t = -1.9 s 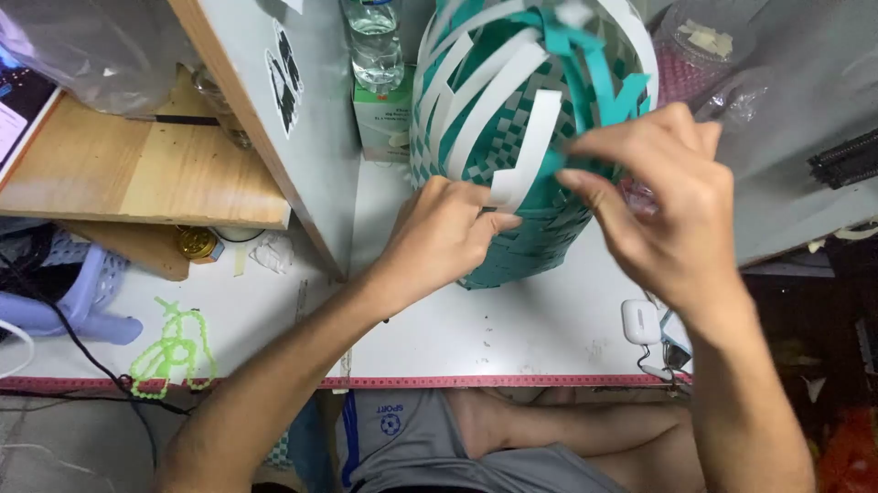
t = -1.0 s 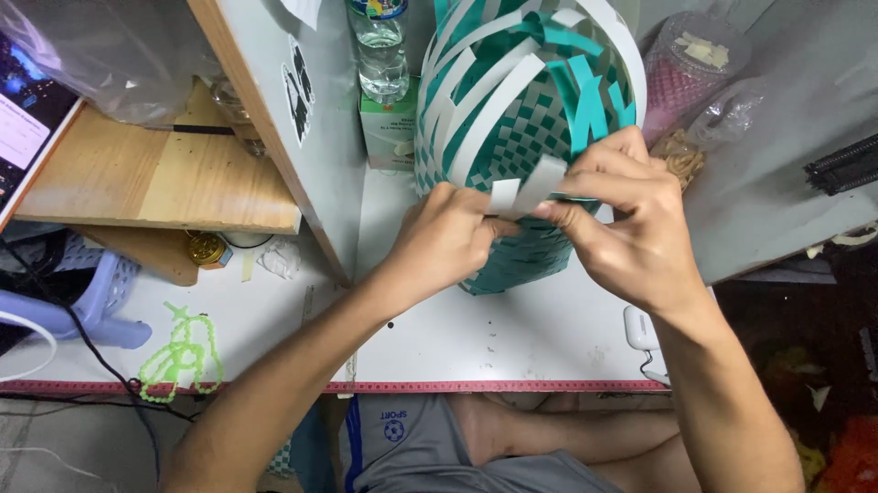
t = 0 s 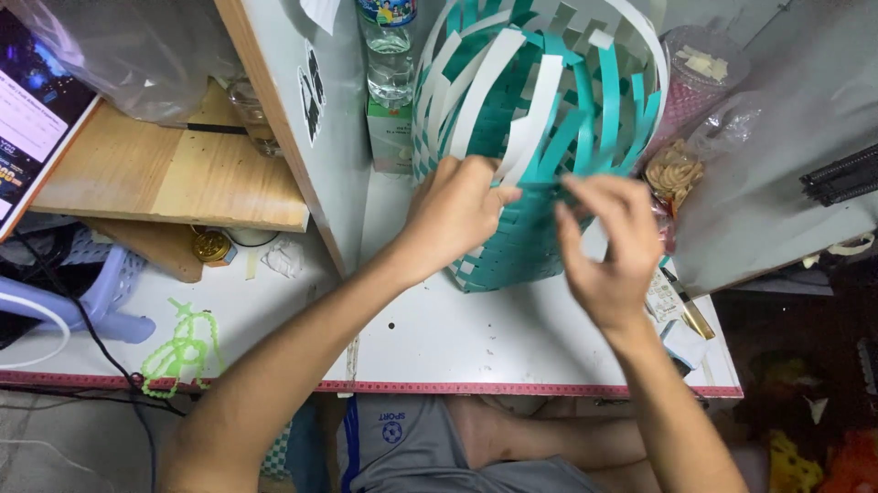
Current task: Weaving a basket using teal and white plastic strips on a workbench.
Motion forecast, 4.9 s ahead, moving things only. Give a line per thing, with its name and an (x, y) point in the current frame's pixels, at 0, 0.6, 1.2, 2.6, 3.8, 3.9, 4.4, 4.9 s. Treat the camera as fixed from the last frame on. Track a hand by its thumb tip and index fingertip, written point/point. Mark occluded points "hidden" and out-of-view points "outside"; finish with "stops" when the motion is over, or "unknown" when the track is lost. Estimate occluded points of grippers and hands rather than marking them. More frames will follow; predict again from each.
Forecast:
left hand: (509, 184)/(490, 202) (507, 147)/(485, 155) (513, 159)/(484, 162) (530, 174)/(498, 191) (485, 205)/(470, 199) (484, 207)/(469, 201) (481, 199)/(468, 199) (478, 195)/(467, 193)
right hand: (558, 200)/(567, 177) (530, 227)/(517, 202) (499, 261)/(500, 228) (502, 238)/(500, 250) (492, 256)/(493, 266) (486, 252)/(488, 267) (483, 300)/(491, 297) (518, 257)/(522, 250)

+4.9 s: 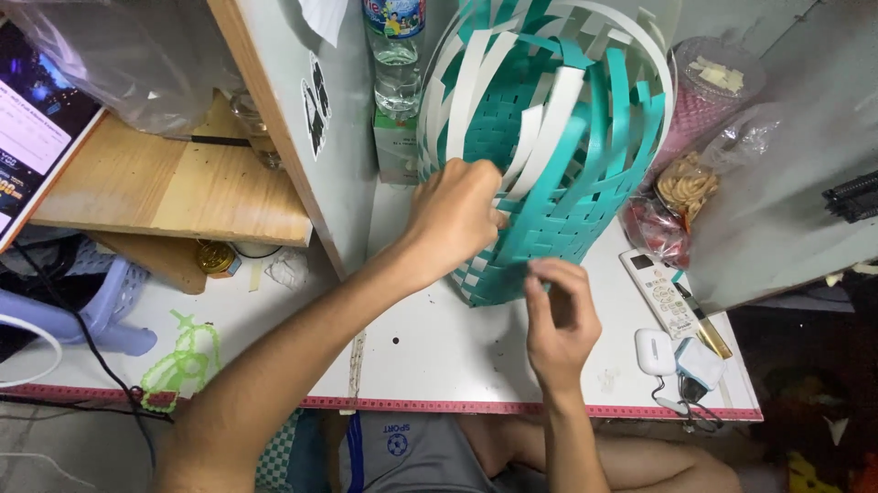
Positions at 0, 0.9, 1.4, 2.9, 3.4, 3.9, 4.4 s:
left hand: (490, 213)/(479, 211) (500, 218)/(488, 217) (502, 223)/(489, 223) (520, 240)/(506, 217) (516, 240)/(499, 227) (514, 243)/(509, 215) (500, 232)/(496, 232)
right hand: (531, 277)/(536, 270) (505, 330)/(496, 325) (516, 281)/(511, 266) (518, 270)/(504, 278) (518, 274)/(503, 278) (507, 269)/(494, 273) (514, 284)/(520, 277)

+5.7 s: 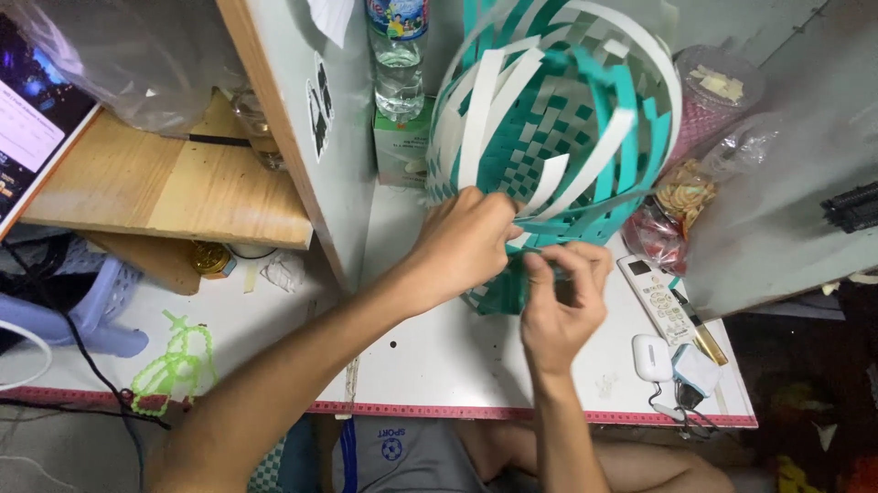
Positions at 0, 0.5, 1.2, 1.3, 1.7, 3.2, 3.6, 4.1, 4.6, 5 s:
left hand: (515, 221)/(498, 246) (514, 220)/(497, 246) (506, 221)/(498, 227) (499, 225)/(495, 235) (495, 226)/(490, 237) (515, 225)/(485, 246) (513, 216)/(491, 229) (511, 224)/(488, 224) (504, 221)/(483, 233) (504, 228)/(483, 242)
right hand: (529, 250)/(538, 251) (583, 271)/(581, 265) (539, 278)/(522, 307) (538, 288)/(523, 298) (537, 275)/(523, 288) (532, 260)/(531, 254) (519, 255)/(526, 246) (520, 253)/(519, 241) (527, 248)/(520, 246) (509, 254)/(518, 251)

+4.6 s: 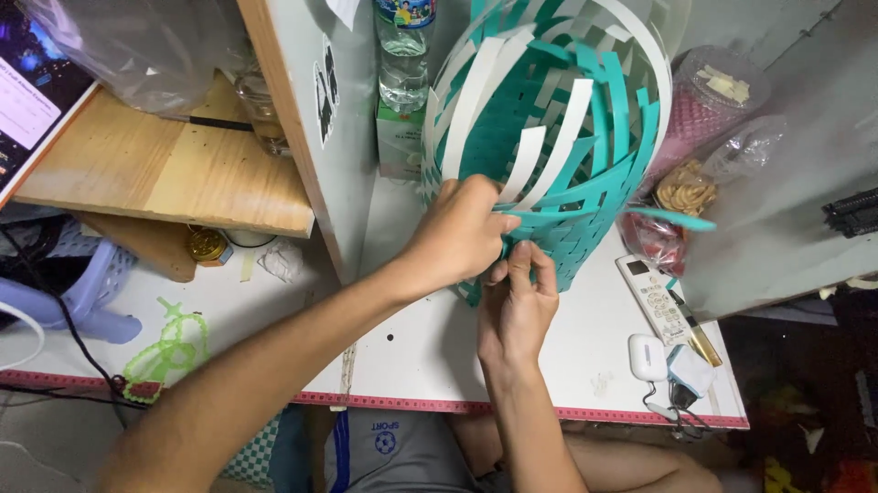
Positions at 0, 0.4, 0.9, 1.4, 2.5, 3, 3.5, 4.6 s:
teal and white woven basket: (542, 155) (544, 155) (544, 155) (543, 152) (542, 157) (555, 160) stops
left hand: (509, 218)/(487, 229) (508, 225)/(487, 239) (508, 221)/(487, 233) (522, 229)/(495, 251) (526, 215)/(495, 244) (521, 229)/(506, 250) (531, 215)/(532, 222) (544, 225)/(545, 217)
right hand: (531, 246)/(524, 244) (511, 251)/(521, 249) (528, 247)/(524, 253) (530, 251)/(533, 253) (533, 219)/(540, 219) (571, 223)/(577, 217) (543, 258)/(529, 280) (568, 243)/(583, 227)

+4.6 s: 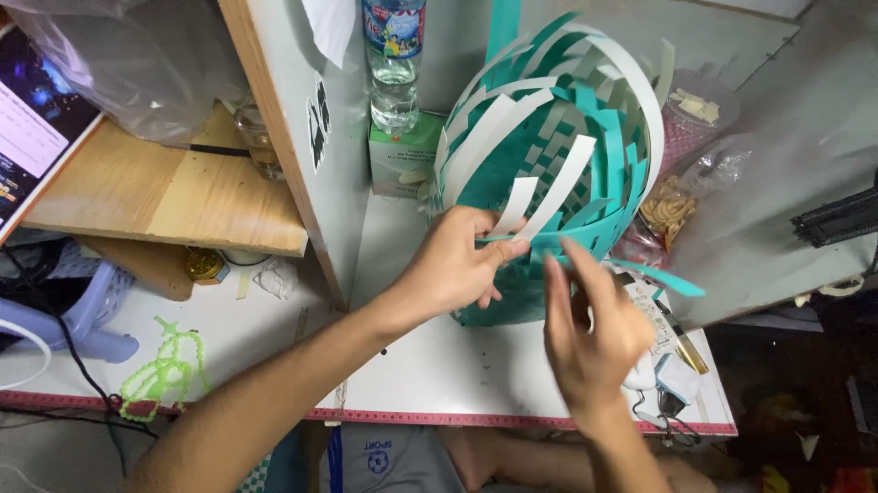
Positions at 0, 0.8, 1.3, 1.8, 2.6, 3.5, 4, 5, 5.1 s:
teal and white woven basket: (540, 183) (533, 183) (545, 186) (540, 184) (525, 191) (520, 191) (514, 191) stops
left hand: (529, 244)/(531, 235) (514, 247)/(471, 281) (504, 245)/(482, 249) (507, 242)/(498, 235) (489, 226)/(480, 216) (483, 228)/(472, 210) (479, 227)/(468, 210) (476, 227)/(470, 224) (475, 226)/(470, 226)
right hand: (552, 261)/(565, 245) (659, 253)/(655, 251) (607, 237)/(593, 243) (595, 232)/(587, 235) (567, 236)/(561, 216) (548, 213)/(549, 207) (542, 254)/(538, 244) (542, 247)/(547, 247) (540, 249)/(541, 256)

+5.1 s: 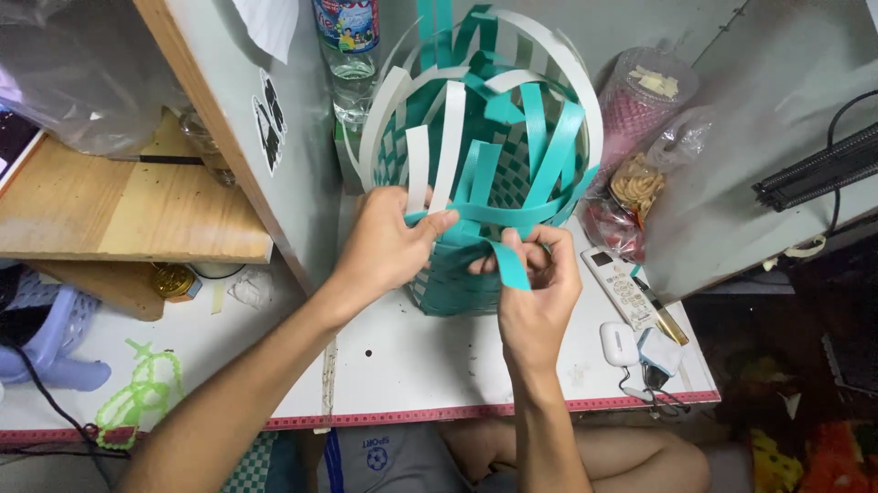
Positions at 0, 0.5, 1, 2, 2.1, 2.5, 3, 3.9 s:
left hand: (445, 214)/(440, 215) (432, 218)/(424, 208) (431, 218)/(424, 206) (436, 216)/(414, 234) (437, 213)/(406, 238) (437, 213)/(388, 236) (423, 216)/(413, 216) (417, 228)/(413, 202)
right hand: (509, 232)/(511, 239) (514, 229)/(528, 218) (532, 222)/(517, 208) (556, 207)/(546, 208) (555, 208)/(546, 211) (552, 215)/(545, 211) (553, 217)/(541, 207) (550, 223)/(552, 202)

